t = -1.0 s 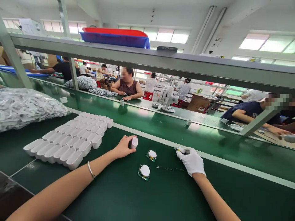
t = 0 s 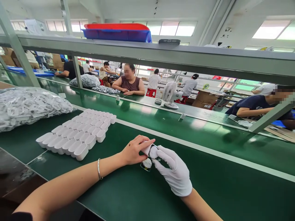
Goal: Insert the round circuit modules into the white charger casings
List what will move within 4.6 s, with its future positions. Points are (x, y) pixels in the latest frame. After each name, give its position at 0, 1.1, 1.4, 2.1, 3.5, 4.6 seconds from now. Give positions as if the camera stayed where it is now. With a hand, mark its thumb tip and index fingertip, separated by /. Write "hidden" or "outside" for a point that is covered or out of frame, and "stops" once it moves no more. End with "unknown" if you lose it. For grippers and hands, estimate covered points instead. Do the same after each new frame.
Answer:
white charger casing: (147, 149) (148, 148) (149, 149) (152, 156) (149, 148) (146, 147)
round circuit module: (153, 152) (154, 152) (154, 152) (156, 157) (152, 148) (147, 147)
black tweezers: (169, 161) (169, 161) (169, 161) (169, 161) (169, 161) (158, 147)
left hand: (144, 153)/(155, 140) (143, 150)/(154, 138) (143, 149)/(154, 139) (151, 158)/(157, 148) (149, 153)/(153, 137) (147, 148)/(151, 146)
right hand: (157, 157)/(156, 150) (157, 156)/(153, 151) (157, 157)/(154, 150) (158, 155)/(160, 137) (164, 145)/(158, 147) (165, 149)/(157, 146)

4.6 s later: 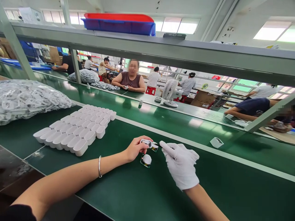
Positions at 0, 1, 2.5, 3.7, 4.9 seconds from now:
white charger casing: (147, 144) (150, 149) (150, 147) stops
left hand: (148, 145)/(152, 142) (152, 152)/(156, 147) (151, 148)/(154, 146) (152, 149)/(154, 147) (150, 148)/(153, 145)

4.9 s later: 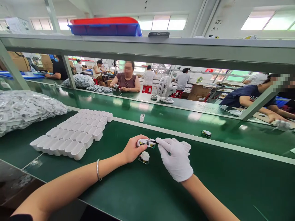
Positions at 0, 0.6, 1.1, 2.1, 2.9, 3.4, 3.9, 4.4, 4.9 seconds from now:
white charger casing: (143, 143) (147, 146) (147, 148) (151, 122) stops
white charger casing: hidden hidden hidden hidden (134, 137) (138, 140) (143, 151) (145, 152) (148, 153)
round circuit module: (144, 143) (147, 148) (149, 150) hidden hidden hidden hidden hidden hidden
round circuit module: hidden hidden hidden (154, 144) (154, 144) (156, 146) (154, 154) stops
black tweezers: (155, 142) (189, 156) stops
left hand: (146, 145)/(149, 142) (148, 150)/(152, 134) (150, 147)/(148, 130) unknown
right hand: (162, 142)/(155, 139) (149, 149)/(146, 138) (146, 153)/(145, 145) (159, 133)/(160, 126) (172, 150)/(166, 147) (157, 149)/(156, 142) (156, 160)/(157, 150) (155, 164)/(156, 153) (155, 162)/(155, 148)

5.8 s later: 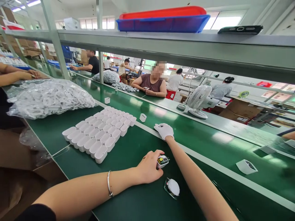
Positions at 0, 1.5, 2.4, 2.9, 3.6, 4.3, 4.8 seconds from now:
white charger casing: (162, 161) (188, 191) (177, 177) (166, 164) (176, 182) (179, 192) (178, 189)
round circuit module: (163, 160) (192, 200) (180, 181) (170, 166) (183, 186) (187, 197) (185, 194)
round circuit module: (157, 127) hidden hidden (186, 183) stops
black tweezers: (226, 198) (226, 198) (221, 188) (218, 183) (186, 182) (185, 187) (184, 185)
left hand: (159, 170)/(164, 155) outside/(196, 188) (187, 189)/(183, 178) (179, 174)/(170, 167) (190, 202)/(186, 182) (193, 214)/(191, 195) (191, 209)/(190, 189)
right hand: (155, 127)/(156, 129) (198, 209)/(189, 177) (215, 186)/(208, 179) (226, 193)/(218, 190) (213, 202)/(193, 182) (220, 208)/(190, 185) (223, 213)/(191, 184)

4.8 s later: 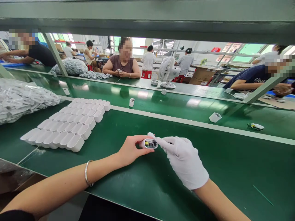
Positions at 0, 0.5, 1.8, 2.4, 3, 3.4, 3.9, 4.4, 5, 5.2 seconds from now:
white charger casing: (148, 144) (150, 144) (149, 144) (130, 150) (156, 136) (188, 105) (173, 108) stops
white charger casing: hidden hidden hidden hidden hidden (106, 104) (118, 110) (130, 116) (141, 123) (146, 130)
round circuit module: (150, 144) (151, 144) (151, 144) (146, 138) (163, 129) hidden hidden hidden hidden hidden
round circuit module: (256, 126) (256, 126) (256, 126) (256, 126) (256, 126) (256, 126) (205, 128) (173, 129) (171, 129) (159, 141)
black tweezers: (157, 141) (158, 142) (158, 141) (174, 137) (174, 145) (173, 151) stops
left hand: (154, 151)/(154, 140) (154, 151)/(155, 139) (154, 150)/(155, 138) (152, 144)/(150, 134) (143, 126)/(142, 123) (111, 108)/(112, 103) (125, 114)/(128, 111) (132, 120)/(131, 111) (141, 128)/(143, 115) (146, 136)/(150, 122)
right hand: (173, 144)/(153, 136) (172, 144)/(154, 136) (169, 141)/(155, 137) (174, 136)/(172, 134) (158, 129)/(160, 123) (185, 110)/(188, 109) (186, 113)/(191, 112) (169, 130)/(171, 121) (169, 131)/(171, 124) (164, 138)/(163, 130)

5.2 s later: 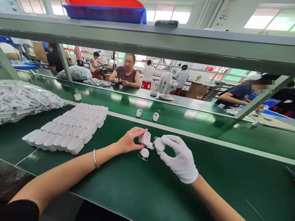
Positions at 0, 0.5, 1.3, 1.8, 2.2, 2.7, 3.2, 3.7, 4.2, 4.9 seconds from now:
white charger casing: (145, 138) (147, 146) (152, 153) (142, 134) (136, 133) (144, 141) (147, 144) stops
round circuit module: (159, 144) (156, 146) (165, 150) (142, 132) (134, 132) (141, 138) (146, 141) (151, 144) stops
black tweezers: (170, 160) (170, 160) (170, 160) (170, 160) (166, 153) (159, 140) (155, 144) stops
left hand: (144, 143)/(149, 130) (149, 150)/(154, 138) (154, 160)/(159, 143) (141, 141)/(145, 130) (137, 137)/(139, 130) (146, 147)/(147, 142) (147, 151)/(150, 143) stops
right hand: (162, 146)/(161, 139) (158, 150)/(153, 143) (153, 151)/(148, 143) (165, 145)/(165, 143) (166, 154)/(165, 152) (168, 142)/(156, 140) (163, 142)/(153, 141) (165, 141)/(154, 141) (165, 141)/(154, 141) (160, 140)/(155, 143)

